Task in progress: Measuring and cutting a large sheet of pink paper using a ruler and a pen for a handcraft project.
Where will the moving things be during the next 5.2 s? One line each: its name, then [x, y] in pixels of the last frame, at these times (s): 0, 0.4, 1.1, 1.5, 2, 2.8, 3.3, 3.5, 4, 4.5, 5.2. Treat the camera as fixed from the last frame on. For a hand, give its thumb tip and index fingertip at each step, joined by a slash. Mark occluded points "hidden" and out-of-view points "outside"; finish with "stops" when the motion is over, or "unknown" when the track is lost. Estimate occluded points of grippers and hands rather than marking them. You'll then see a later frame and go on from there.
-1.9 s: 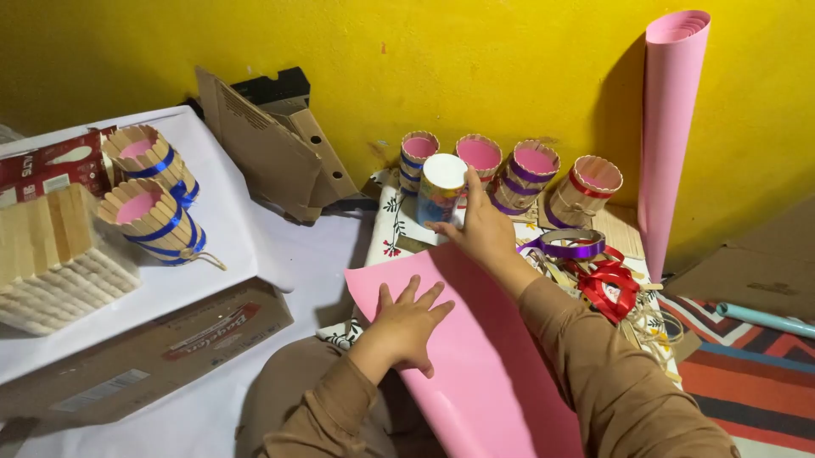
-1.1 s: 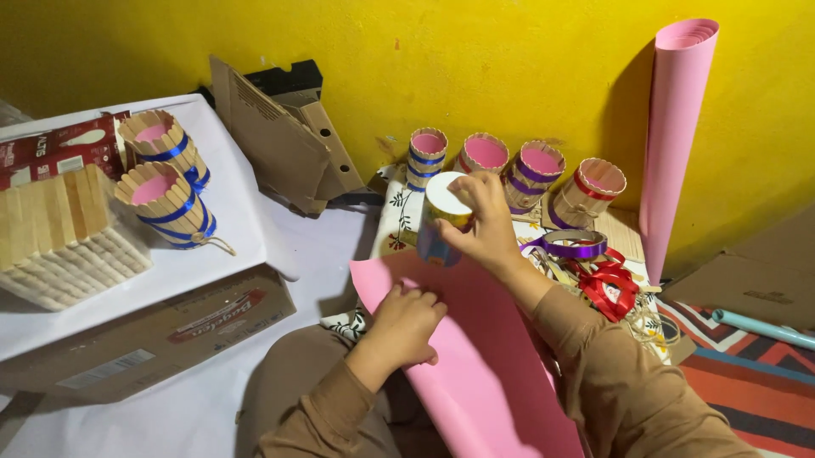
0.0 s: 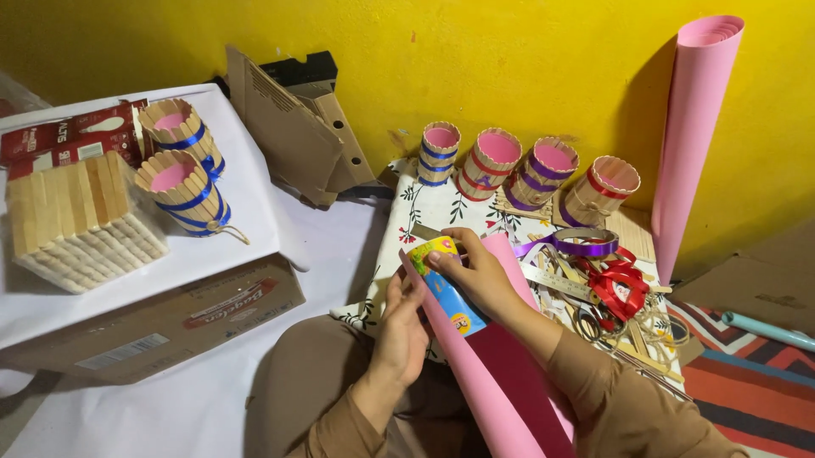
large pink paper sheet: [497, 356] [503, 388] [526, 415] [527, 369] [540, 306] [536, 296] [536, 301] [524, 299] [568, 316] [528, 295] [538, 297]
colorful cylindrical coin bank: [450, 288] [463, 324] [497, 342] [467, 289] [419, 206] [476, 235] [479, 240] [468, 243] hidden hidden [452, 238]
left hand: [425, 287]/[401, 264] [438, 321]/[406, 288] [478, 356]/[439, 304] [472, 280]/[417, 254] [415, 193]/[352, 164] [472, 222]/[411, 226] [458, 239]/[421, 234] [466, 229]/[422, 227] [448, 244]/[436, 234] [471, 242]/[430, 229] [489, 252]/[437, 234]
right hand: [431, 253]/[440, 235] [450, 284]/[450, 259] [486, 311]/[489, 279] [488, 258]/[490, 250] [575, 206]/[576, 161] [556, 244]/[537, 224] [515, 233]/[496, 217] [494, 261]/[482, 242] [484, 285]/[468, 267] [514, 254]/[498, 240] [525, 240]/[507, 239]

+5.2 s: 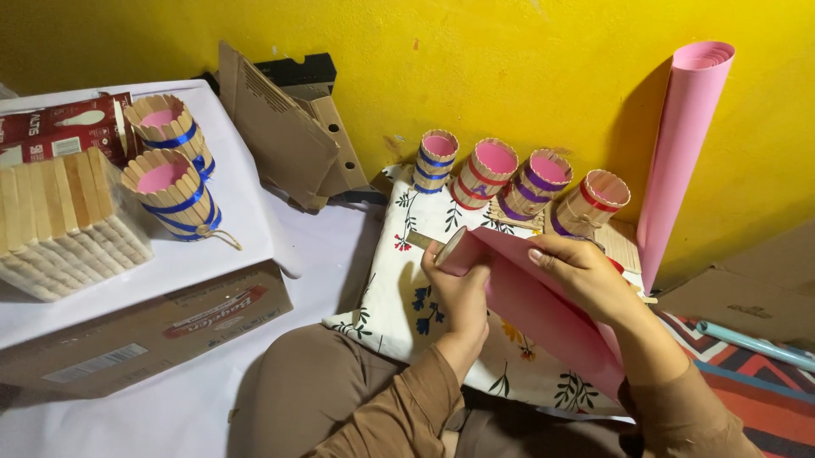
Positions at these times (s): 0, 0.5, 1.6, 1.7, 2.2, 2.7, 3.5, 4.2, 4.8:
large pink paper sheet: [541, 312] [547, 306] [583, 325] [582, 325] [584, 333] [578, 340] [581, 346] [563, 340] [551, 345]
colorful cylindrical coin bank: [452, 249] [459, 245] [488, 277] [488, 277] [490, 284] [493, 290] [497, 296] hidden hidden
left hand: [491, 265]/[437, 245] [483, 248]/[449, 248] [518, 296]/[493, 257] [518, 296]/[493, 251] [520, 306]/[495, 257] [525, 315]/[493, 259] [533, 326]/[502, 270] [505, 322]/[478, 265] [488, 344]/[487, 284]
right hand: [530, 255]/[512, 253] [539, 239]/[520, 244] [568, 256]/[587, 256] [566, 258]/[602, 254] [571, 261]/[548, 230] [552, 231]/[538, 235] [531, 255]/[515, 241] [506, 258]/[499, 247] [494, 264]/[491, 261]

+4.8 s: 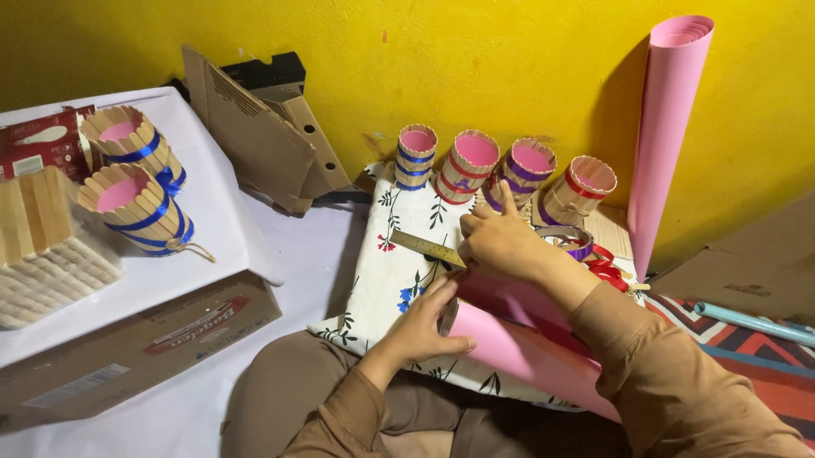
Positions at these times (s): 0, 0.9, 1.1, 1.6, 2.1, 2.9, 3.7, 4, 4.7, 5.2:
large pink paper sheet: [535, 343] [554, 358] [570, 363] [585, 374] [574, 378] [587, 374] [576, 363] [576, 359] [572, 351] [564, 348]
thin dark pencil: hidden hidden [624, 353] [624, 353] [624, 353] hidden [646, 286] [674, 274] [522, 279] [505, 283]
red ribbon roll: [606, 271] [606, 271] [606, 271] [606, 271] [584, 268] [494, 245] stops
left hand: [471, 346]/[468, 284] [459, 383]/[444, 297] [458, 384]/[443, 300] [456, 392]/[439, 305] [458, 397]/[435, 318] [457, 382]/[435, 306] [459, 351]/[448, 299] [463, 343]/[457, 308] [460, 368]/[444, 285] [457, 370]/[441, 286]
right hand: [477, 261]/[474, 259] [560, 259]/[550, 263] [633, 232]/[623, 230] [631, 314]/[624, 308] [587, 289]/[595, 261] [619, 355]/[620, 360] [651, 282]/[683, 242] [617, 268]/[631, 208] [480, 283]/[468, 276] [462, 289]/[457, 286]

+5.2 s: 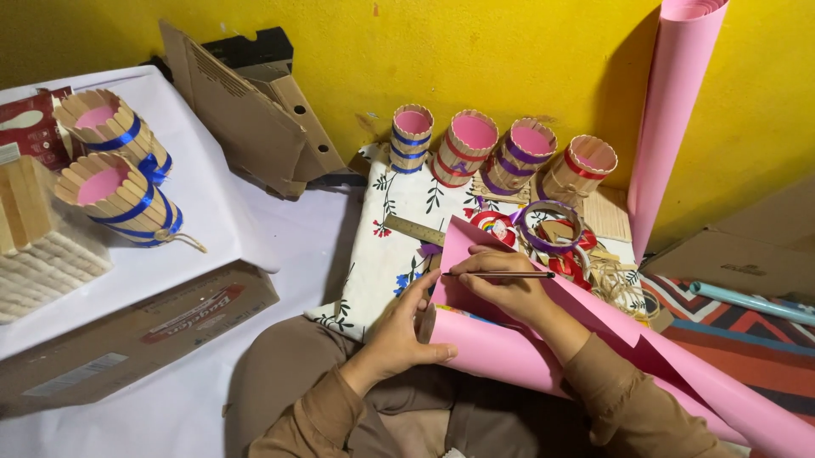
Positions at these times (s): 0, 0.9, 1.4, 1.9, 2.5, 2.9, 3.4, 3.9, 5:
large pink paper sheet: [560, 337] [561, 335] [565, 354] [569, 346] [587, 353] [588, 351] [582, 371] [606, 357] [539, 336]
colorful cylindrical coin bank: [458, 313] [456, 310] hidden hidden hidden [477, 318] [467, 325] [457, 332] [510, 223]
thin dark pencil: [502, 274] [503, 274] [663, 221] [571, 219] [574, 228] stops
left hand: [453, 358]/[437, 273] [454, 350]/[439, 272] [454, 344]/[437, 275] [453, 337]/[433, 270] [456, 333]/[434, 268] [449, 352]/[448, 292] [443, 365]/[442, 294] [446, 378]/[446, 303] [454, 327]/[450, 268]
right hand: [458, 278]/[454, 275] [461, 277]/[453, 272] [641, 223]/[639, 227] [588, 232]/[605, 236] [502, 373]/[485, 356] [550, 311]/[531, 285] [531, 355]/[512, 355] [498, 343]/[488, 316] [548, 264]/[525, 181]

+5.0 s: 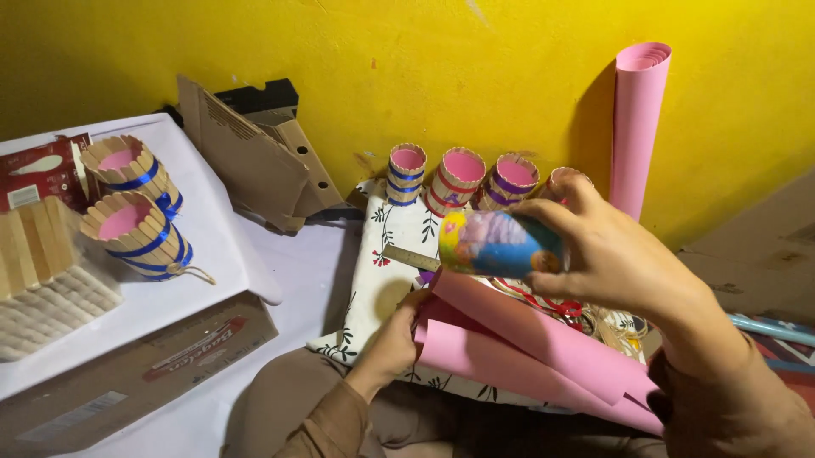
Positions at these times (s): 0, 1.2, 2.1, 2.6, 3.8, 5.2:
large pink paper sheet: [535, 350] [510, 321] [534, 343] [552, 353] [561, 346] [552, 361]
colorful cylindrical coin bank: [502, 244] [426, 204] stops
steel ruler: [411, 258] [406, 252] [507, 196] [481, 313] [455, 313] [522, 317]
left hand: [455, 345]/[448, 289] [437, 313]/[448, 282] [425, 331]/[423, 316] [425, 335]/[430, 305] [438, 359]/[439, 303] [439, 391]/[438, 323]
right hand: [538, 278]/[512, 205] [457, 256]/[449, 259] [549, 222]/[534, 217] [523, 357]/[508, 339] [460, 332]/[457, 315] [545, 331]/[530, 318]

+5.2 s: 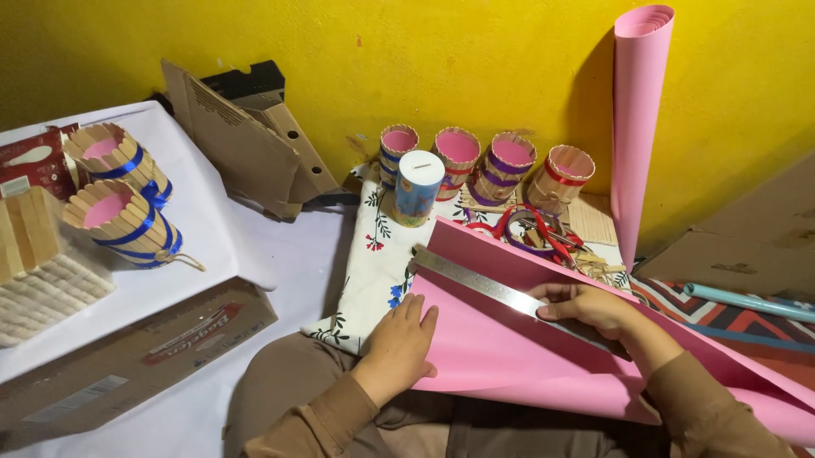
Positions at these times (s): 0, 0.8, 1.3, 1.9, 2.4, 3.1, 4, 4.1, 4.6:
large pink paper sheet: [548, 343] [564, 350] [545, 342] [538, 347] [542, 346] [541, 343] [543, 330] [544, 330] [540, 342]
steel ruler: [516, 300] [501, 303] [460, 317] [425, 314] [359, 288] [382, 334] [386, 321] [393, 315] [380, 335]
left hand: [433, 374]/[432, 307] [435, 371]/[421, 310] [450, 346]/[415, 275] [397, 290]/[366, 270] [354, 226]/[348, 187] [415, 296]/[437, 265] [416, 336]/[417, 302] [412, 348]/[410, 328] [415, 406]/[403, 367]
right hand: [540, 314]/[526, 301] [535, 312]/[517, 307] [491, 337]/[482, 325] [461, 292]/[448, 290] [464, 308]/[448, 289] [464, 311]/[448, 287] [460, 332]/[444, 262] stops

